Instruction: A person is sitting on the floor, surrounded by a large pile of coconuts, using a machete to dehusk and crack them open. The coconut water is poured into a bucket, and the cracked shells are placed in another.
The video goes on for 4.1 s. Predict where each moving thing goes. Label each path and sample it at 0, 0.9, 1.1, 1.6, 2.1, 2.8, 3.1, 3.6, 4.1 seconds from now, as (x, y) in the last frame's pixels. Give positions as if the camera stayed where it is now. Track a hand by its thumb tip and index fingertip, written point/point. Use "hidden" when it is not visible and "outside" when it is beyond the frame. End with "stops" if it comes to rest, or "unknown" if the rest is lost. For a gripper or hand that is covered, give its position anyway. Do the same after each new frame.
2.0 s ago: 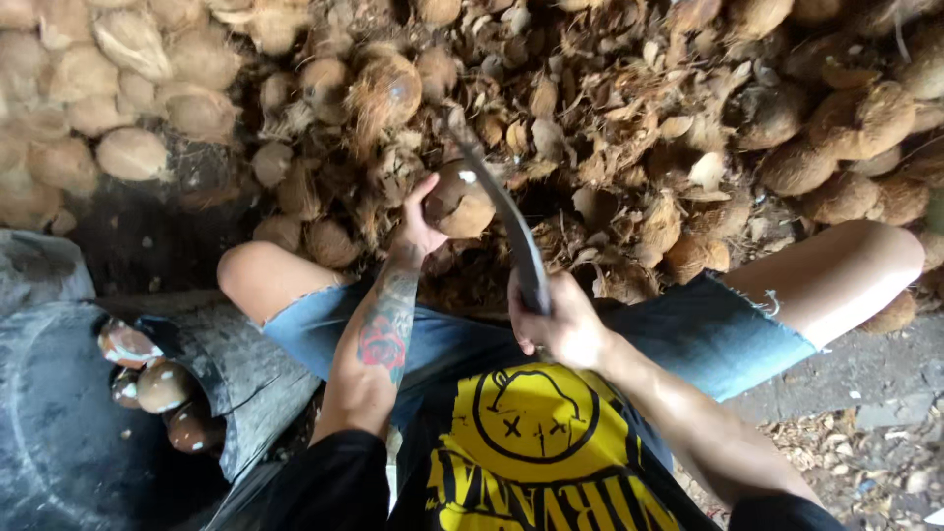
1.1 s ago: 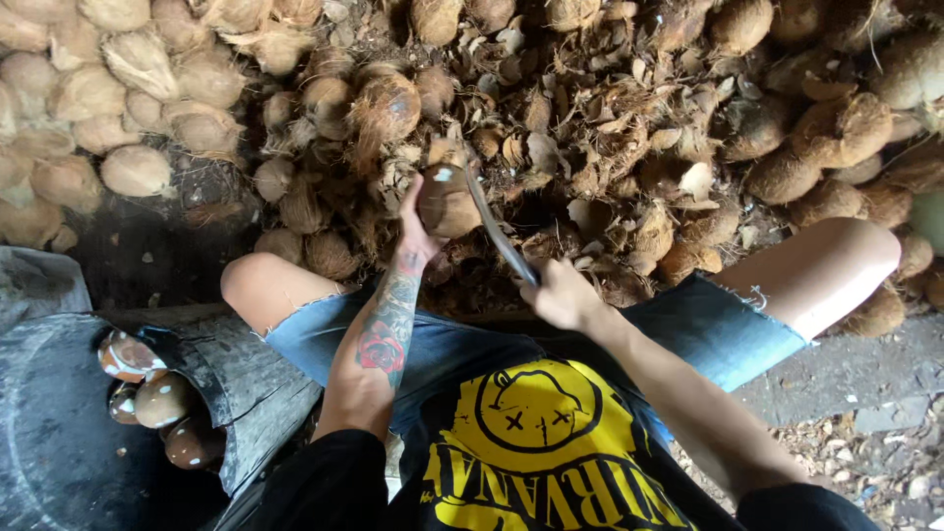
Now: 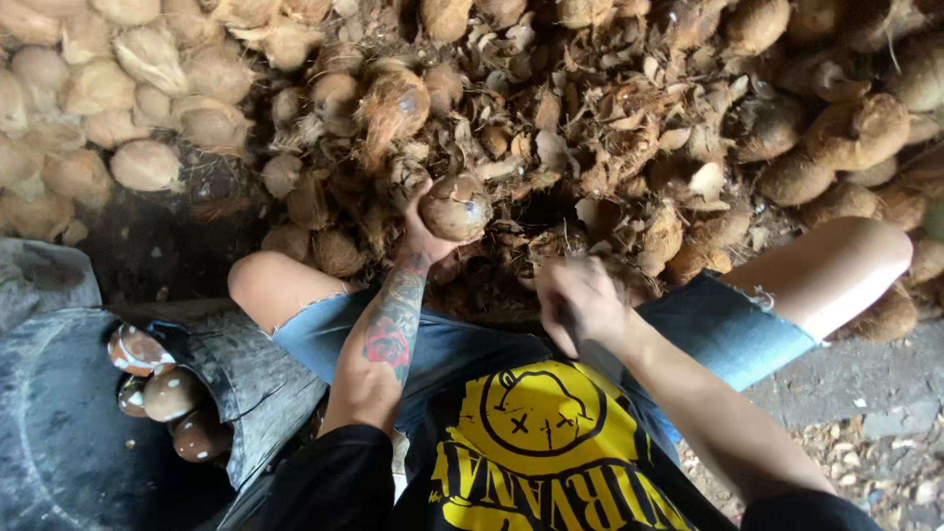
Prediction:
machete with dark handle: (593, 342) (515, 217) (550, 305) (602, 298) (565, 192) (496, 268) (543, 244) (499, 243) (522, 224)
left hand: (424, 182)/(459, 188) (435, 173)/(451, 177) (431, 178)/(454, 184) (425, 181)/(443, 180) (444, 179)/(464, 179) (432, 177)/(445, 169) (422, 178)/(441, 169) (447, 177)/(460, 183) (413, 184)/(442, 172)
right hand: (535, 306)/(541, 314) (537, 298)/(547, 296) (534, 300)/(542, 304) (536, 307)/(537, 304) (537, 301)/(538, 305) (515, 333)/(520, 330) (535, 284)/(540, 287) (538, 294)/(541, 290) (506, 289)/(513, 287)

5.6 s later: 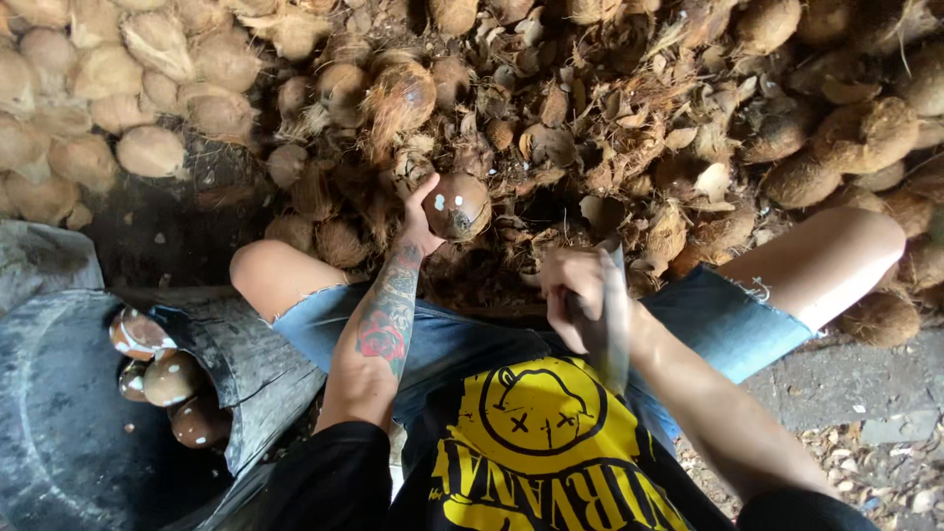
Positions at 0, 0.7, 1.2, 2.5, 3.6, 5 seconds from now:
round brown coconut: (457, 207) (462, 206) (466, 187) (458, 198) (456, 192) (465, 194)
machete with dark handle: (609, 313) (520, 241) (521, 209) (580, 178) (545, 230) (541, 216)
left hand: (442, 177)/(458, 185) (446, 175)/(456, 184) (412, 179)/(449, 168) (422, 177)/(445, 175) (410, 170)/(444, 158) (440, 169)/(458, 171)
right hand: (542, 305)/(541, 304) (543, 290)/(560, 300) (508, 291)/(506, 297) (560, 274)/(562, 285) (542, 296)/(550, 307) (546, 296)/(560, 313)

